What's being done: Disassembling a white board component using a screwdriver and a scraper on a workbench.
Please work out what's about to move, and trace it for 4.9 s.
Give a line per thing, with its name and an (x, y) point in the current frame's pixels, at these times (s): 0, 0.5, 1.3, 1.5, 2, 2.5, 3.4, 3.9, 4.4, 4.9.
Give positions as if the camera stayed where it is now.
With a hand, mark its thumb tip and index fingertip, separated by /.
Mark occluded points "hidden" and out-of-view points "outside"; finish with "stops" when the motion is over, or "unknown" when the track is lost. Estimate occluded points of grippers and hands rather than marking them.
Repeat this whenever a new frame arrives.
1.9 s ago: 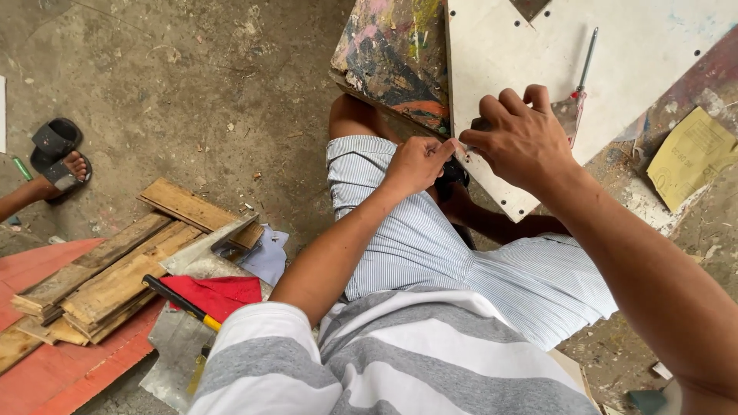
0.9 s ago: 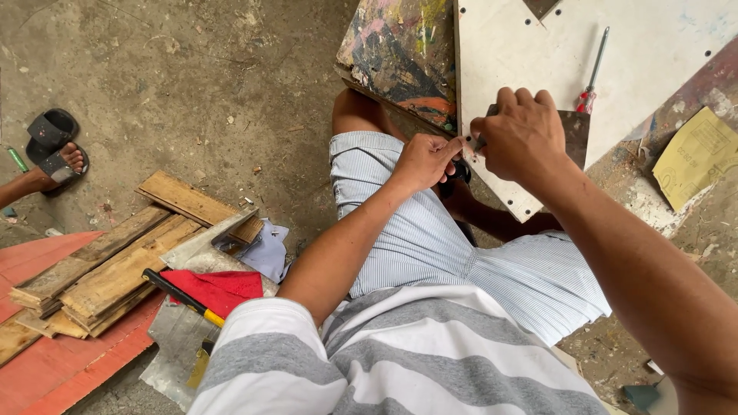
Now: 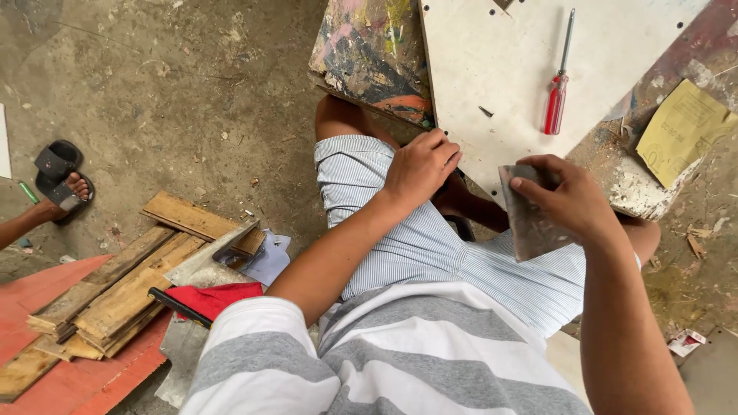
rectangular metal scraper blade: (537, 212) (558, 188) (510, 119) (511, 118) (502, 115) (500, 111) (503, 115) (488, 109) (454, 111) (497, 69)
left hand: (461, 157)/(455, 153) (410, 135)/(398, 146) (474, 125)/(478, 122) (477, 129)/(482, 123) (471, 128)/(476, 121) (465, 126)/(470, 117) (477, 128)/(483, 116) (463, 119)/(470, 110) (437, 118)/(432, 128) (472, 109)/(471, 119)
right hand: (515, 181)/(518, 167) (583, 162)/(570, 159) (470, 147)/(476, 174) (468, 143)/(485, 182) (471, 147)/(474, 162) (470, 147)/(469, 158) (474, 152)/(477, 155) (471, 146)/(486, 168) (465, 142)/(471, 138) (506, 86)/(572, 10)

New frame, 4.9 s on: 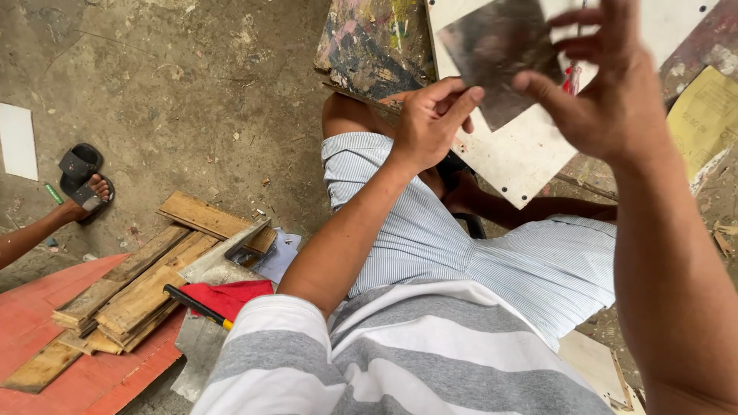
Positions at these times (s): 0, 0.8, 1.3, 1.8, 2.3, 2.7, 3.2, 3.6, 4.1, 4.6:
rectangular metal scraper blade: (502, 58) (522, 148) (519, 152) (509, 184) (507, 185) (498, 188) (511, 179) (512, 181) (511, 181) (509, 186)
left hand: (476, 100)/(477, 111) (439, 122)/(458, 41) (447, 124)/(457, 46) (446, 124)/(455, 46) (446, 124)/(456, 47) (446, 124)/(454, 47) (452, 133)/(460, 118) (461, 147)/(456, 147) (405, 136)/(397, 136) (456, 156)/(459, 134)
right hand: (511, 75)/outside (465, 145)/(472, 122) (462, 144)/(473, 124) (468, 145)/(482, 139) (468, 143)/(489, 138) (468, 148)/(489, 140) (486, 135)/(508, 141) (492, 138)/(513, 138) (491, 141)/(512, 139) (486, 152)/(505, 137)

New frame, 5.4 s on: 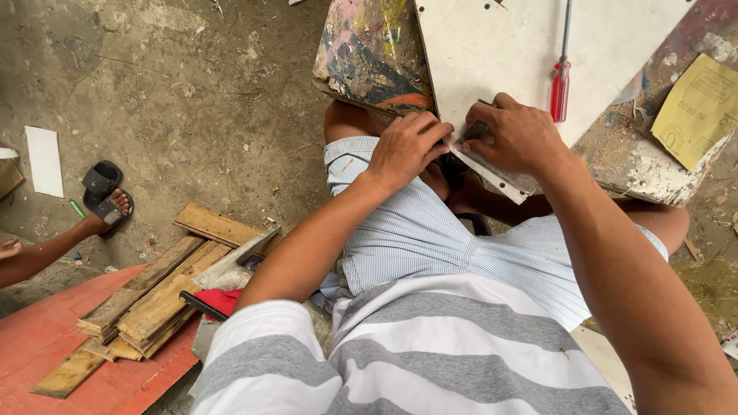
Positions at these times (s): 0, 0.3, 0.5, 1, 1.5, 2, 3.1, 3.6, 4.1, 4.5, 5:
rectangular metal scraper blade: (500, 161) (502, 161) (507, 164) (516, 170) (514, 177) (504, 168) (519, 136) (512, 123) (521, 126) (519, 127) (514, 118)
left hand: (450, 147)/(448, 131) (452, 145)/(448, 147) (450, 170)/(446, 171) (417, 156)/(415, 151) (465, 140)/(440, 119) (452, 112)/(439, 93) (481, 139)/(495, 133) (475, 130)/(483, 130) (479, 132)/(488, 129) (482, 133)/(485, 130) (473, 126)/(475, 124)
right hand: (467, 145)/(469, 124) (465, 149)/(469, 130) (483, 146)/(491, 126) (491, 142)/(503, 126) (495, 148)/(508, 133) (492, 155)/(510, 123) (491, 147)/(489, 160) (488, 141)/(498, 173) (482, 146)/(495, 152) (484, 142)/(499, 150) (480, 138)/(496, 147)

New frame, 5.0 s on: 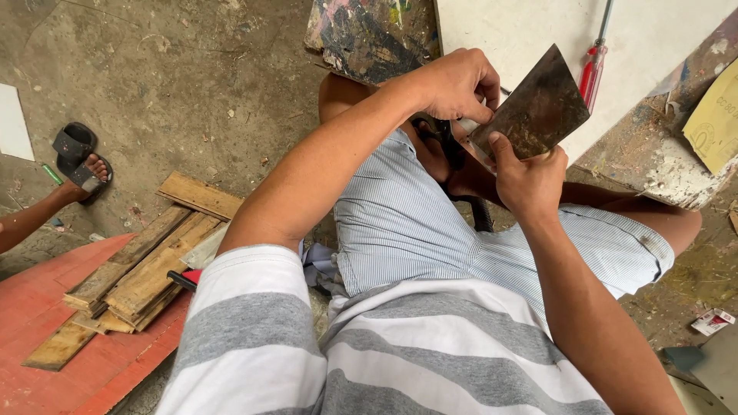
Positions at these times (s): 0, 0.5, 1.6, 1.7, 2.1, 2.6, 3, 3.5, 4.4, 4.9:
rectangular metal scraper blade: (533, 111) (525, 89) (525, 92) (525, 89) (486, 86) (444, 128) (513, 115) (526, 174) (505, 183) (480, 188)
left hand: (485, 118)/(487, 116) (480, 113)/(469, 100) (484, 111)/(479, 104) (486, 112)/(479, 105) (466, 113)/(458, 109) (450, 148)/(439, 151) (480, 137)/(464, 129) (450, 133)/(445, 134) (452, 149)/(456, 132) (450, 148)/(455, 132)
right hand: (493, 133)/(509, 141) (486, 130)/(495, 144) (488, 129)/(502, 131) (490, 124)/(502, 128) (485, 122)/(494, 123) (480, 140)/(471, 125) (503, 115)/(488, 97) (501, 159)/(512, 148) (481, 157)/(494, 157) (476, 159)/(481, 167)

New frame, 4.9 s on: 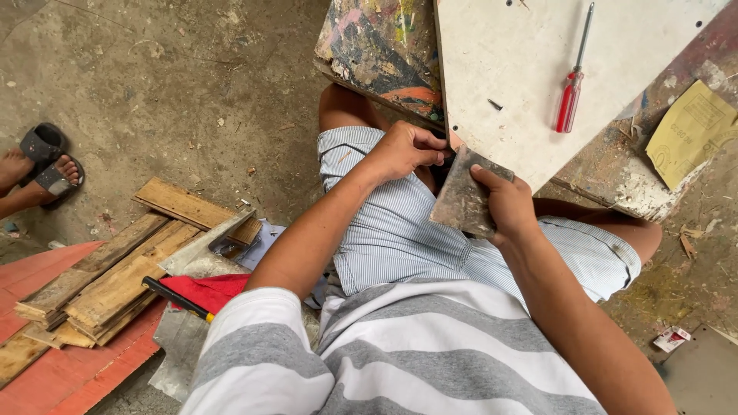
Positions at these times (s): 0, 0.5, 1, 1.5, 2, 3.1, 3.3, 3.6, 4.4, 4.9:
rectangular metal scraper blade: (472, 194) (468, 199) (499, 184) (495, 172) (510, 178) (507, 99) (504, 100) (473, 102) (496, 112) (518, 182)
left hand: (443, 157)/(448, 142) (447, 153)/(446, 141) (451, 138)/(443, 138) (447, 145)/(452, 133) (454, 155)/(452, 154) (478, 110)/(482, 73) (479, 107)/(487, 94) (457, 114)/(454, 102) (472, 137)/(471, 122) (487, 179)/(493, 183)
right hand: (469, 166)/(472, 175) (467, 168)/(470, 180) (482, 164)/(515, 133) (482, 155)/(490, 126) (503, 157)/(512, 125) (475, 138)/(497, 164) (478, 137)/(493, 161) (471, 139)/(482, 151) (495, 162)/(501, 136) (506, 158)/(508, 155)

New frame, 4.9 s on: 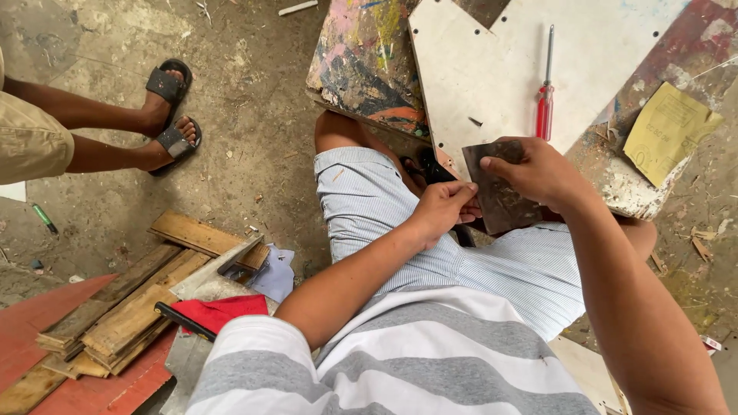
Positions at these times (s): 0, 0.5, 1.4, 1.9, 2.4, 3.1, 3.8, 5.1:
rectangular metal scraper blade: (503, 186) (505, 175) (466, 197) (561, 188) (552, 179) (527, 159) (516, 146) (454, 148)
left hand: (475, 186)/(482, 190) (463, 186)/(468, 188) (451, 173)/(448, 166) (442, 150)/(449, 160) (453, 168)/(464, 171) (469, 172)/(460, 178) (455, 140)/(452, 153) (451, 146)/(454, 158)
right hand: (488, 164)/(491, 162) (477, 158)/(485, 148) (465, 172)/(455, 181) (574, 163)/(566, 154) (565, 160)/(560, 154) (487, 173)/(486, 190) (486, 161)/(482, 180) (473, 158)/(471, 157)

